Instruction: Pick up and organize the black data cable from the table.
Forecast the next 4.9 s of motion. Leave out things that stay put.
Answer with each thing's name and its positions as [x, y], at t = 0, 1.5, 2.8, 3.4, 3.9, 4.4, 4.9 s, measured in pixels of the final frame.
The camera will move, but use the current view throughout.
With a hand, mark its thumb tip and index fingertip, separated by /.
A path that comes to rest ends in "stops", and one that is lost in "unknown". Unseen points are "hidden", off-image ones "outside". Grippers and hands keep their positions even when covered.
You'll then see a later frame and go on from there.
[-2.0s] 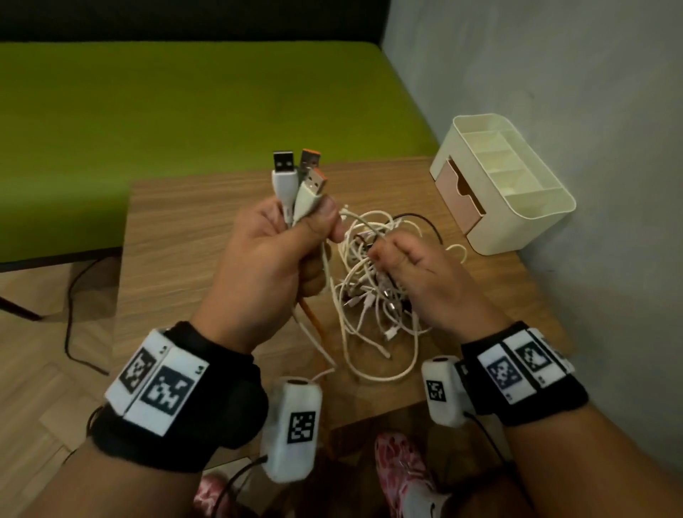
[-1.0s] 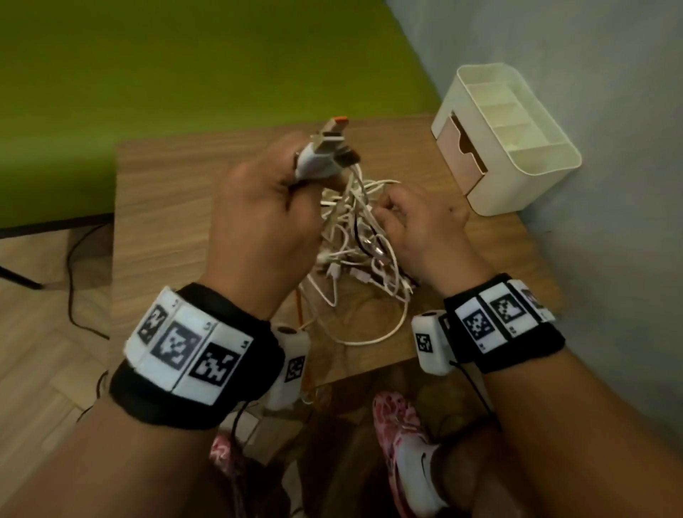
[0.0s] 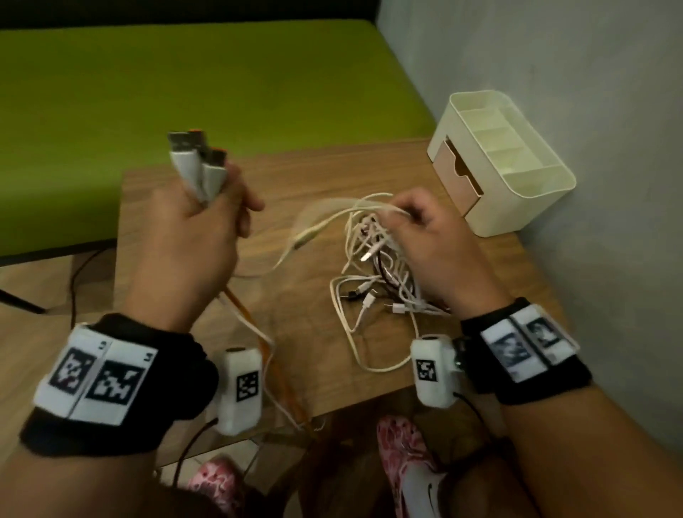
bunch of white and orange USB cables: [200, 173] [217, 180] [331, 222] [276, 180] [256, 201] [271, 207] [293, 189]
tangle of white and black cables: [376, 272] [381, 278] [381, 280] [387, 294] [376, 303] [373, 297] [372, 311]
left hand: [233, 162]/[257, 204] [239, 190]/[251, 222] [361, 225]/[348, 258] [310, 190]/[309, 217] [281, 206]/[282, 227] [296, 211]/[294, 214] [326, 198]/[321, 225]
right hand: [383, 206]/[381, 219] [381, 218]/[370, 221] [421, 184]/[419, 144] [368, 248]/[365, 254] [354, 249]/[348, 245] [361, 233]/[363, 241] [343, 258]/[335, 256]

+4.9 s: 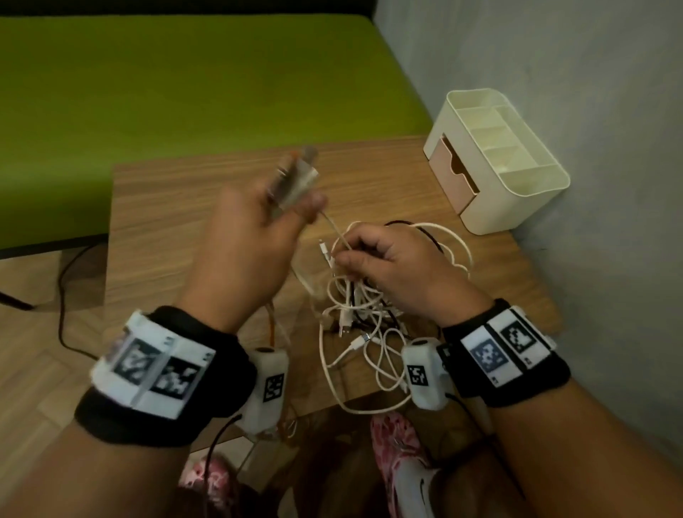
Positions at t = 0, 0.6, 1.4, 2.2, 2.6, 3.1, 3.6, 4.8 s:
bunch of white and orange USB cables: [290, 184] [327, 214] [268, 198] [237, 168] [255, 188] [321, 215] [258, 193] [344, 196]
tangle of white and black cables: [368, 308] [367, 304] [370, 287] [366, 291] [362, 285] [355, 296] [368, 290] [409, 310]
left hand: [323, 193]/[318, 220] [342, 222]/[347, 228] [287, 207]/[292, 234] [270, 172]/[283, 206] [271, 187]/[281, 214] [316, 229]/[324, 253] [277, 199]/[287, 224] [399, 229]/[407, 228]
right hand: [339, 254]/[332, 253] [352, 233]/[340, 227] [364, 221]/[357, 210] [349, 243]/[352, 232] [362, 227]/[355, 227] [340, 240]/[334, 230] [363, 210]/[354, 215] [435, 292]/[417, 306]

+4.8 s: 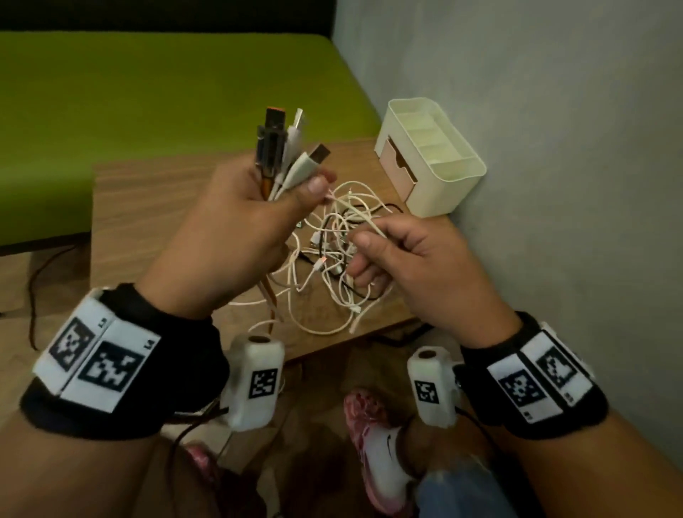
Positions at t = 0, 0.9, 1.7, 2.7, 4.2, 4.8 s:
bunch of white and orange USB cables: [283, 160] [341, 230] [294, 216] [245, 170] [276, 192] [229, 182]
tangle of white and black cables: [339, 248] [386, 269] [334, 248] [322, 242] [316, 239] [319, 220]
left hand: [321, 182]/[330, 185] [361, 233]/[357, 266] [301, 224]/[302, 236] [258, 165]/[265, 180] [305, 205]/[285, 217] [250, 188]/[242, 202]
right hand: [357, 234]/[345, 245] [400, 298]/[388, 256] [325, 190]/[320, 187] [292, 176]/[289, 168] [312, 195]/[310, 196] [314, 191]/[314, 192]

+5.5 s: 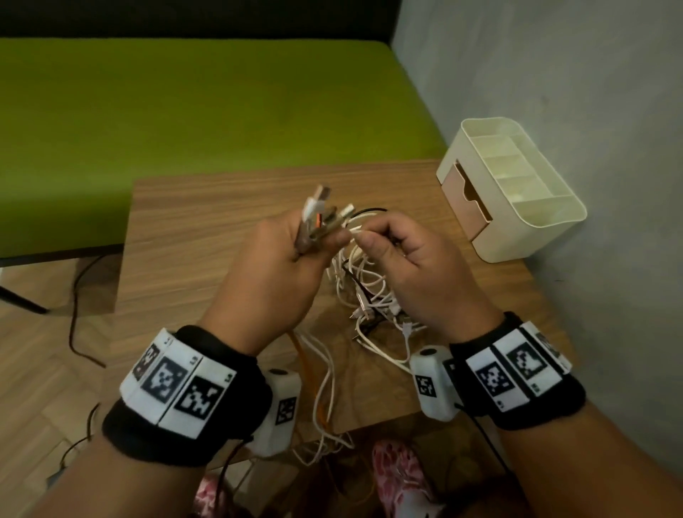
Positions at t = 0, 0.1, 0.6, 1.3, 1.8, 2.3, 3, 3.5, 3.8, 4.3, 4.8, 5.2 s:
bunch of white and orange USB cables: [318, 222] [276, 194] [284, 208] [316, 215] [316, 222] [269, 214] [242, 184] [278, 209] [349, 221] [292, 223] [333, 217] [221, 188]
tangle of white and black cables: [370, 283] [367, 279] [388, 286] [380, 291] [374, 289] [383, 292] [384, 291] [385, 301] [401, 312] [412, 296] [399, 306] [408, 288]
left hand: [344, 233]/[336, 251] [313, 202]/[325, 225] [300, 210]/[296, 206] [344, 225]/[342, 248] [340, 234]/[340, 252] [286, 217]/[293, 236] [285, 184]/[298, 215] [312, 209]/[328, 228] [361, 225]/[370, 228] [313, 231]/[316, 258] [349, 230]/[358, 253] [254, 184]/[268, 212]
right hand: [361, 231]/[356, 241] [361, 231]/[360, 251] [373, 234]/[370, 238] [367, 227]/[366, 232] [374, 234]/[361, 206] [368, 224]/[358, 226] [368, 228]/[366, 222] [356, 220]/[351, 220] [371, 221]/[373, 210] [412, 195]/[394, 210] [379, 218]/[375, 229] [420, 207]/[413, 205]

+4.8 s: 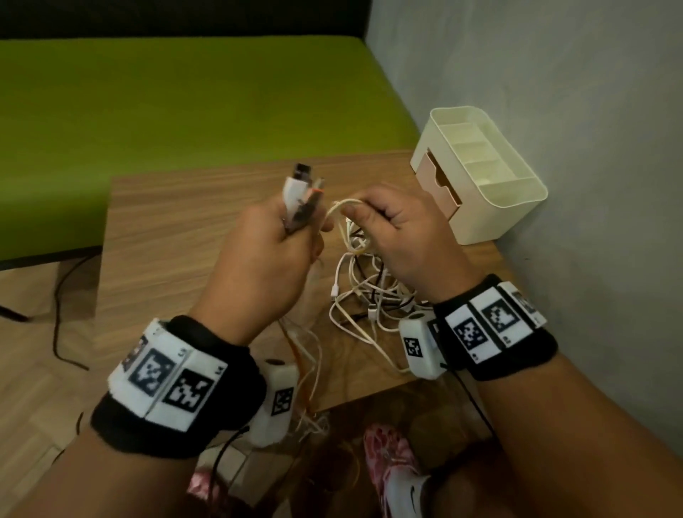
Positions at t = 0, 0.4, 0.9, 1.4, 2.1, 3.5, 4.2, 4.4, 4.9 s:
bunch of white and orange USB cables: [302, 201] [192, 176] [235, 197] [269, 196] [314, 227] [425, 256] [337, 293] [340, 281] [313, 243]
tangle of white and black cables: [370, 283] [378, 266] [375, 278] [368, 287] [361, 291] [406, 329] [406, 329] [406, 329] [375, 283]
left hand: [318, 212]/[327, 233] [225, 172]/[240, 198] [242, 208]/[250, 229] [301, 200]/[310, 224] [312, 233]/[324, 228] [483, 253]/[497, 323] [375, 293]/[368, 333] [375, 296]/[372, 311] [327, 242]/[323, 268]
right hand: [348, 201]/[345, 213] [386, 190]/[380, 188] [352, 228]/[349, 232] [333, 221]/[333, 234] [331, 219]/[323, 224] [522, 463]/[505, 363] [392, 321]/[383, 259] [344, 276]/[338, 247] [412, 277]/[418, 278]

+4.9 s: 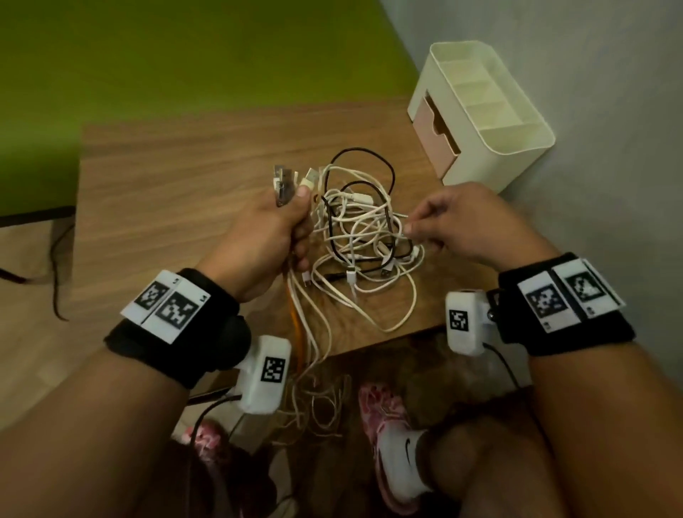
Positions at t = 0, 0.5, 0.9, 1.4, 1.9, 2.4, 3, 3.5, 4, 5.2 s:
bunch of white and orange USB cables: [291, 189] [299, 182] [291, 177] [293, 169] [286, 155] [247, 140] [279, 151] [210, 125] [176, 127] [280, 182]
tangle of white and black cables: [361, 235] [357, 227] [354, 218] [355, 212] [332, 230] [329, 208] [323, 206] [312, 212] [315, 200] [324, 237]
left hand: [308, 189]/[302, 216] [315, 187]/[302, 211] [312, 185]/[297, 203] [295, 174]/[324, 188] [305, 158]/[320, 176] [269, 142]/[273, 166] [297, 153]/[302, 181] [226, 116]/[262, 152] [203, 116]/[197, 155] [314, 206]/[306, 203]
right hand: [401, 229]/[408, 230] [382, 220]/[390, 228] [384, 177]/[382, 176] [379, 161]/[400, 130] [317, 202]/[311, 177] [306, 280]/[338, 260] [319, 203]/[315, 178] [319, 198]/[318, 204] [333, 178]/[335, 181] [315, 187]/[332, 213]

